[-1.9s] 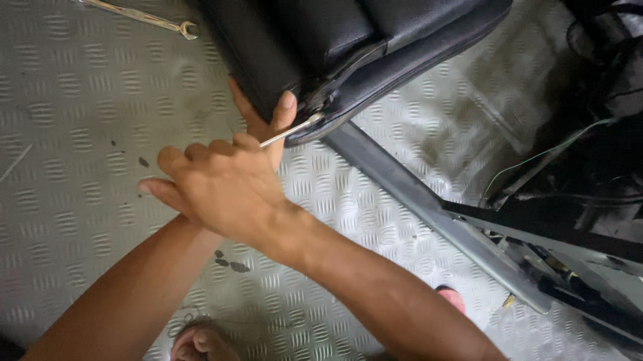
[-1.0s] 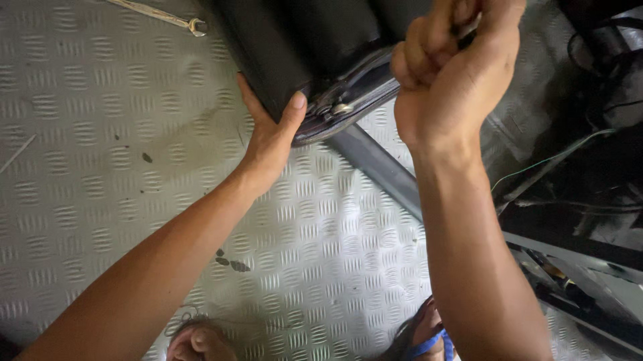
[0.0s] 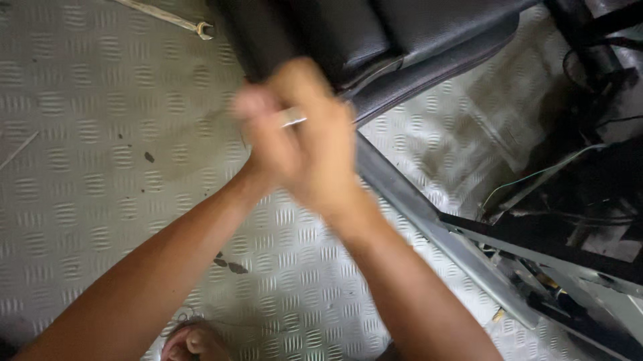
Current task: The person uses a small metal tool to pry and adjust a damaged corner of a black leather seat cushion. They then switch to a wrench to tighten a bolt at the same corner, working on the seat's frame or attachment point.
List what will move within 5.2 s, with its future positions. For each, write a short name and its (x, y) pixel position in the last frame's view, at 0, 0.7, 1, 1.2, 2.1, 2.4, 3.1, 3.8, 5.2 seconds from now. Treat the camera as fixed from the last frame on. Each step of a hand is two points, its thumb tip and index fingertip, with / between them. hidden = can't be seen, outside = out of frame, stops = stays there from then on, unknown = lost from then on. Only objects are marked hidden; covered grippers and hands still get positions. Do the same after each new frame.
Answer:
silver combination wrench: (297, 116) (398, 91) (401, 89) (392, 91) (351, 118) (276, 142) (398, 98) (365, 97) (411, 91)
left hand: (295, 123)/(270, 94) (304, 104)/(243, 84) (306, 105)/(243, 79) (306, 106)/(243, 81) (309, 107)/(243, 79) (231, 115)/(268, 86) (309, 101)/(242, 77) stops
right hand: (228, 106)/(256, 109) (465, 61)/(427, 101) (513, 26)/(459, 67) (499, 19)/(444, 68) (297, 94)/(311, 114) (164, 179)/(201, 162) (513, 11)/(453, 71) outside/(393, 73) (516, 49)/(471, 59)

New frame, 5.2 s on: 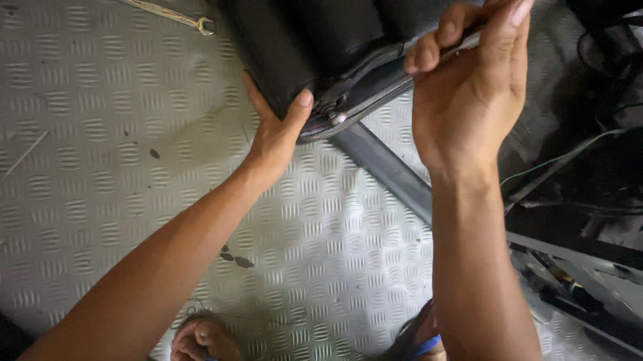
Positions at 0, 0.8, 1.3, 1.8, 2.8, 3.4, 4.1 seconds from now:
silver combination wrench: (412, 76) (386, 75) (352, 67) (371, 98) (372, 79) (293, 115) (284, 158)
left hand: (307, 95)/(243, 72) (305, 97)/(244, 76) (299, 105)/(257, 80) (302, 101)/(247, 75) (304, 99)/(241, 79) (297, 102)/(273, 87) (308, 108)/(267, 84)
right hand: (521, 26)/(473, 40) (446, 27)/(430, 39) (306, 87)/(320, 67) (353, 57)/(353, 37) (465, 17)/(411, 57) (243, 138)/(260, 116) (215, 212)/(234, 184)

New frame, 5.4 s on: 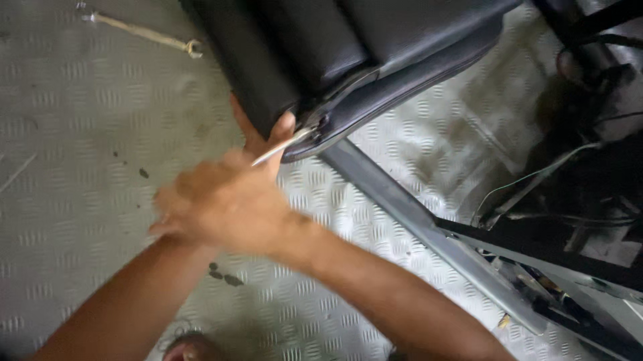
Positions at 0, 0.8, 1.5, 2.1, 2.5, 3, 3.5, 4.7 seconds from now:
silver combination wrench: (251, 165) (375, 100) (356, 103) (342, 136) (379, 105) (353, 110) (337, 113) (381, 100)
right hand: (172, 223)/(182, 191) (486, 42)/(425, 76) (444, 45)/(393, 79) (325, 144)/(318, 132) (498, 54)/(433, 83) (442, 56)/(393, 84) (343, 94)/(326, 99) (489, 45)/(432, 77)

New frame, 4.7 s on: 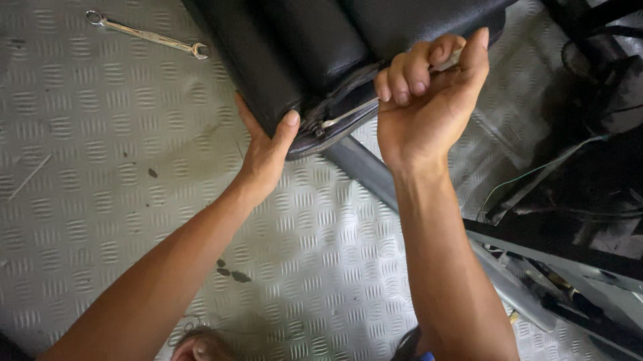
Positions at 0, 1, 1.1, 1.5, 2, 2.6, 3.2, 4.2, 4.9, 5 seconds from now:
silver combination wrench: (384, 96) (353, 108) (349, 109) (274, 135) (381, 98) (359, 99) (264, 152) (363, 100) (289, 125) (352, 109)
left hand: (295, 113)/(235, 91) (295, 113)/(234, 95) (296, 114)/(234, 97) (280, 123)/(271, 111) (295, 111)/(234, 91) (293, 114)/(233, 95) (279, 133)/(255, 109) (294, 112)/(234, 94) (290, 124)/(262, 106) (293, 115)/(242, 96)
right hand: (491, 38)/(435, 73) (422, 56)/(383, 89) (372, 81)/(354, 96) (243, 142)/(249, 128) (485, 42)/(431, 75) (436, 38)/(391, 76) (188, 190)/(210, 167) (449, 41)/(402, 76) (247, 135)/(265, 120) (374, 90)/(351, 94)

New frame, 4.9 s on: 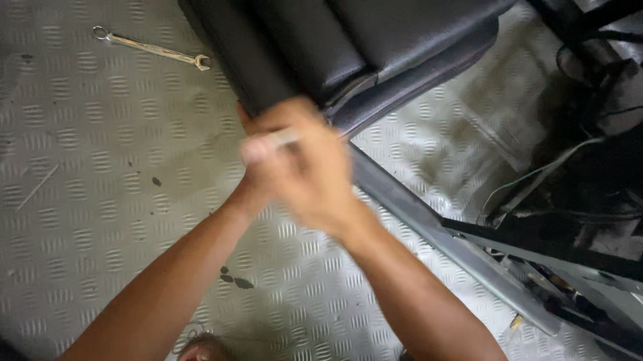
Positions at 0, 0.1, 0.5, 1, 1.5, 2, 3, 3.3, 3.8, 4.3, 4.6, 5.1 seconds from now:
silver combination wrench: (289, 136) (349, 121) (382, 101) (363, 108) (356, 112) (340, 110) (270, 153) (285, 142) (319, 115) (265, 145) (272, 112) (381, 104)
left hand: (290, 133)/(264, 115) (294, 124)/(244, 106) (295, 121)/(236, 103) (293, 122)/(236, 104) (294, 119)/(235, 103) (296, 118)/(236, 100) (295, 133)/(290, 131) (316, 137)/(296, 119) (295, 120)/(235, 104) (282, 134)/(294, 138) (285, 118)/(302, 121) (293, 121)/(235, 101)
right hand: (249, 148)/(266, 132) (371, 104)/(349, 106) (481, 44)/(427, 77) (442, 49)/(396, 85) (423, 62)/(384, 92) (353, 69)/(337, 88) (234, 161)/(256, 148) (260, 142)/(275, 137) (301, 115)/(302, 121) (189, 168)/(219, 150) (225, 106)/(241, 106) (478, 44)/(423, 77)

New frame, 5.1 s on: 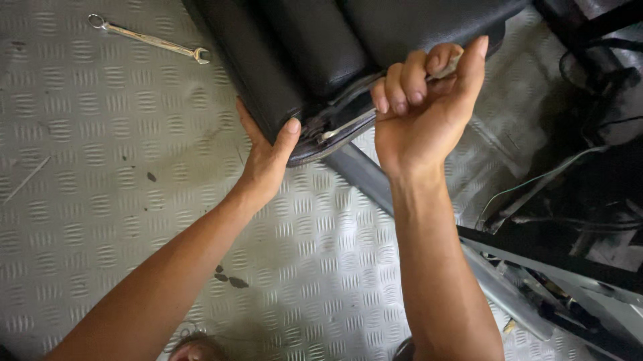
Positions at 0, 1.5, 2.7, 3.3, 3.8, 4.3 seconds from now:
silver combination wrench: (387, 105) (383, 108) (263, 144) (379, 107) (381, 111) (357, 113)
left hand: (294, 120)/(235, 97) (295, 119)/(236, 98) (281, 140)/(288, 139) (297, 117)/(235, 95) stops
right hand: (490, 47)/(431, 79) (483, 57)/(422, 90) (188, 172)/(216, 151) (479, 49)/(418, 80) (484, 63)/(424, 86) (400, 64)/(368, 86)

